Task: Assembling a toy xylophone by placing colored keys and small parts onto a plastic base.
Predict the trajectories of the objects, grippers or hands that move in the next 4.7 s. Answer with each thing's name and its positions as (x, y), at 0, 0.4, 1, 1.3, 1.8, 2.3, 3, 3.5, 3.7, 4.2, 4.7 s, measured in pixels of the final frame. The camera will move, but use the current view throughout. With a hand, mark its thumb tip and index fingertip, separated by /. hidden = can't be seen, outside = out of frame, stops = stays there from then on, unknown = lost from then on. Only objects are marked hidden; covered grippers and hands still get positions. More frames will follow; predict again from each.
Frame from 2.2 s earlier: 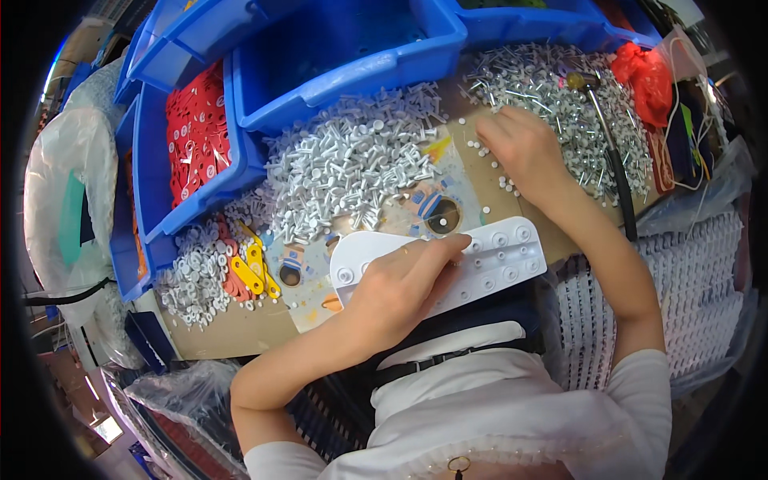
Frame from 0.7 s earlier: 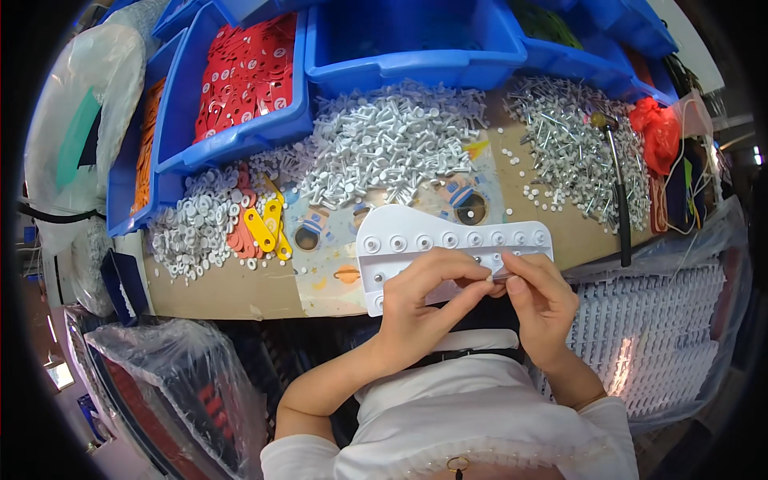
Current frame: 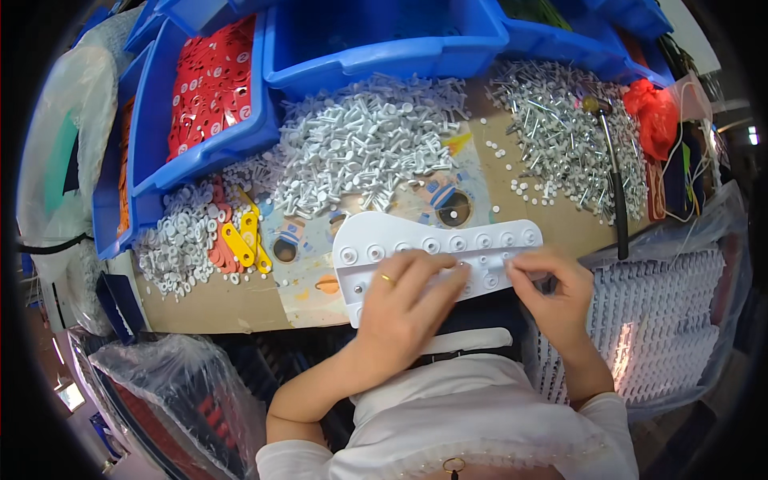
white plastic xylophone base: (434, 266) (432, 269) (438, 267) (438, 267) (438, 267) (438, 267) (387, 271) (377, 275) stops
left hand: (458, 298)/(468, 275) (439, 295)/(457, 266) (497, 158)/(494, 146) (500, 141)/(500, 128) (488, 260)/(504, 246) (496, 282)/(508, 257) (331, 307)/(321, 294) (239, 213)/(234, 205) (241, 213)/(235, 206) (198, 267)/(188, 260) (274, 290)/(265, 282)
right hand: (509, 276)/(514, 268) (503, 268)/(506, 259) (531, 177)/(533, 167) (553, 204)/(553, 189) (535, 265)/(537, 255) (525, 269)/(531, 239) (466, 297)/(440, 251) (284, 221)/(260, 214) (280, 242)/(251, 237) (264, 275)/(251, 269) (328, 249)/(323, 240)

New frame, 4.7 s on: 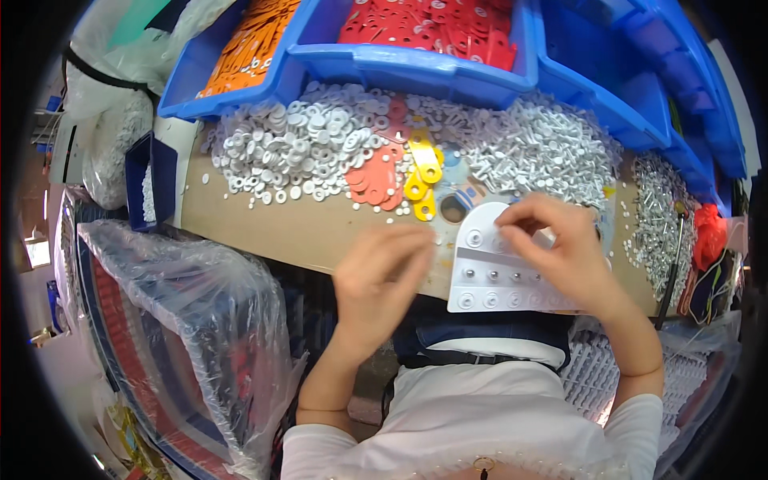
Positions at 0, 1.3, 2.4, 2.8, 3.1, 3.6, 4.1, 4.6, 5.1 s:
small white plastic washer: (498, 226) hidden (511, 246) stops
small white plastic washer: hidden hidden (553, 234) (542, 255) (540, 257) hidden hidden hidden hidden
left hand: (416, 244)/(417, 232) (338, 215)/(330, 201) (371, 287)/(368, 280) (515, 266)/(529, 253) (506, 270)/(524, 251) (489, 291)/(510, 269) (353, 200)/(349, 183) (353, 183)/(348, 172) (361, 198)/(357, 187)
right hand: (508, 229)/(506, 218) (470, 240)/(460, 223) (563, 244)/(560, 231) (549, 259)/(550, 251) (546, 268)/(548, 256) (532, 276)/(534, 260) (422, 216)/(389, 203) (382, 173)/(384, 164) (453, 138)/(456, 131)

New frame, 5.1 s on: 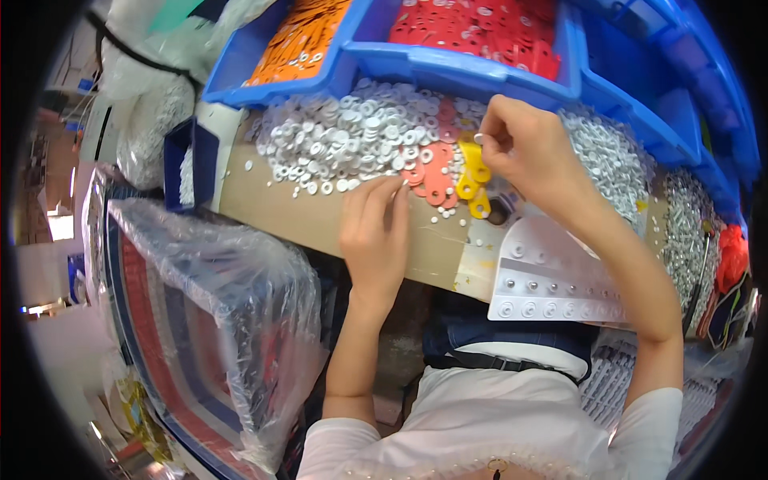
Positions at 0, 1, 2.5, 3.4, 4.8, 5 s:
small white plastic washer: (404, 186) (510, 308) (516, 298) stops
small white plastic washer: (479, 138) (525, 310) (529, 301) (529, 300) (537, 303) hidden
left hand: (399, 195)/(396, 184) (480, 324)/(500, 315) (480, 320)/(520, 301) (483, 313)/(520, 299) (418, 166)/(415, 157) (402, 212)/(399, 202)
right hand: (490, 142)/(493, 135) (523, 326)/(530, 311) (531, 315)/(537, 303) (534, 304)/(539, 297) (429, 142)/(435, 134) (479, 155)/(482, 147)

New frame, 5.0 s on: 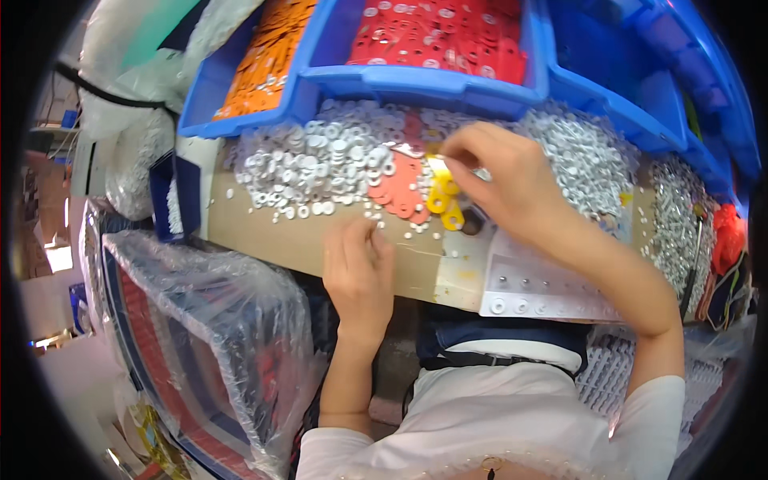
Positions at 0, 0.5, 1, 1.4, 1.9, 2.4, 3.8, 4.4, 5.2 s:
small white plastic washer: hidden hidden hidden hidden hidden hidden (548, 243) (601, 271) (602, 276)
left hand: (379, 229)/(375, 220) (535, 267)/(550, 252) (516, 321)/(533, 306) (505, 324)/(521, 313) (516, 326)/(532, 309) (339, 214)/(326, 203) (328, 207)/(323, 199) (564, 284)/(584, 267) (562, 311)/(576, 273)
right hand: (451, 166)/(454, 158) (580, 263)/(579, 256) (547, 314)/(550, 307) (551, 318)/(559, 307) (550, 320)/(556, 310) (462, 281)/(453, 270) (554, 248)/(554, 238) (595, 277)/(599, 271) (592, 281)/(602, 278)

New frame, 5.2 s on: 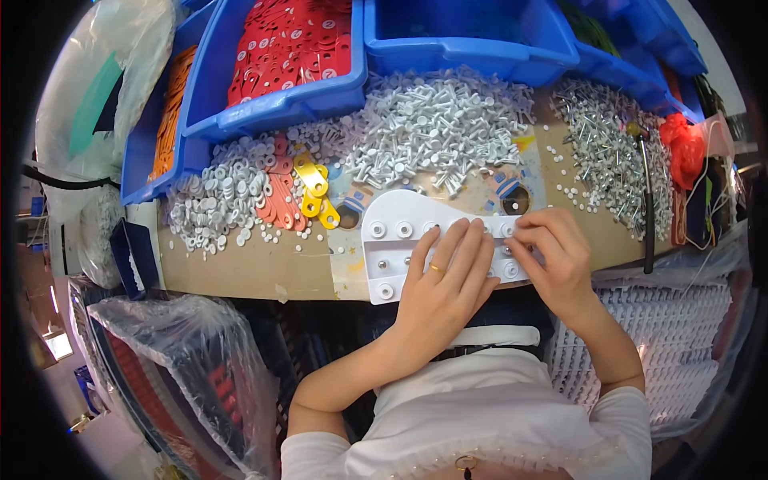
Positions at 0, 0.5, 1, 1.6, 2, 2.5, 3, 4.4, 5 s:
small white plastic washer: hidden hidden hidden (263, 227) (407, 193) (515, 270) (506, 278) (488, 281) (493, 276)
left hand: (487, 281)/(485, 238) (464, 292)/(465, 260) (265, 255)/(253, 245) (269, 256)/(262, 239) (256, 251)/(251, 240) (464, 287)/(473, 268) (464, 303)/(484, 280) (471, 290)/(480, 272) (467, 304)/(479, 274)
right hand: (514, 242)/(522, 235) (496, 172)/(496, 159) (412, 209)/(404, 199) (280, 244)/(275, 236) (414, 204)/(411, 190) (523, 274)/(524, 266) (512, 287)/(516, 275) (494, 278)/(497, 271) (495, 288)/(498, 275)

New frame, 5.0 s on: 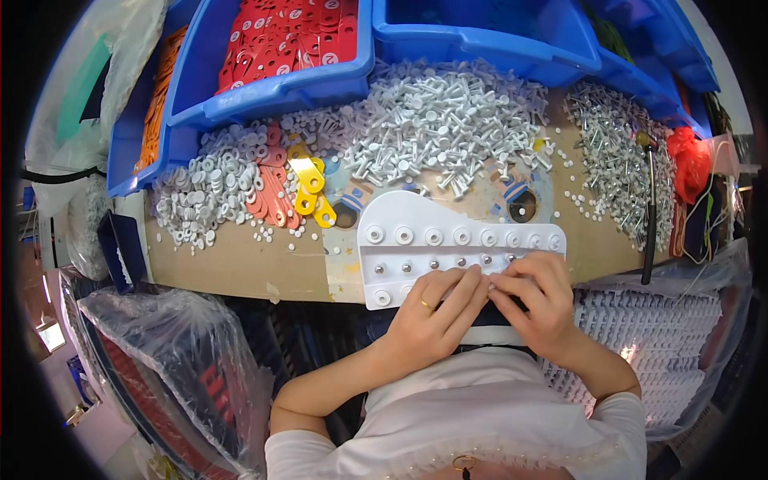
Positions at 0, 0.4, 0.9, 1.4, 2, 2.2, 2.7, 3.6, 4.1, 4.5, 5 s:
small white plastic washer: (486, 301) (480, 302) (471, 303) (471, 303) (471, 303) (471, 303) (471, 303) (471, 303) (471, 303) (471, 303) hidden
left hand: (466, 307)/(482, 277) (468, 296)/(479, 278) (378, 284)/(373, 269) (286, 227)/(272, 218) (258, 202)/(253, 198) (266, 218)/(261, 209) (469, 258)/(482, 243) (492, 279)/(521, 246) (501, 278)/(516, 246) (263, 194)/(254, 191) (265, 210)/(254, 204)
right hand: (496, 292)/(500, 280) (499, 295)/(501, 275) (504, 289)/(508, 262) (360, 253)/(317, 233) (295, 188)/(281, 178) (318, 189)/(307, 177) (561, 244)/(563, 229) (547, 250)/(555, 234) (547, 251)/(554, 240) (530, 240)/(529, 219) (355, 267)/(338, 253)

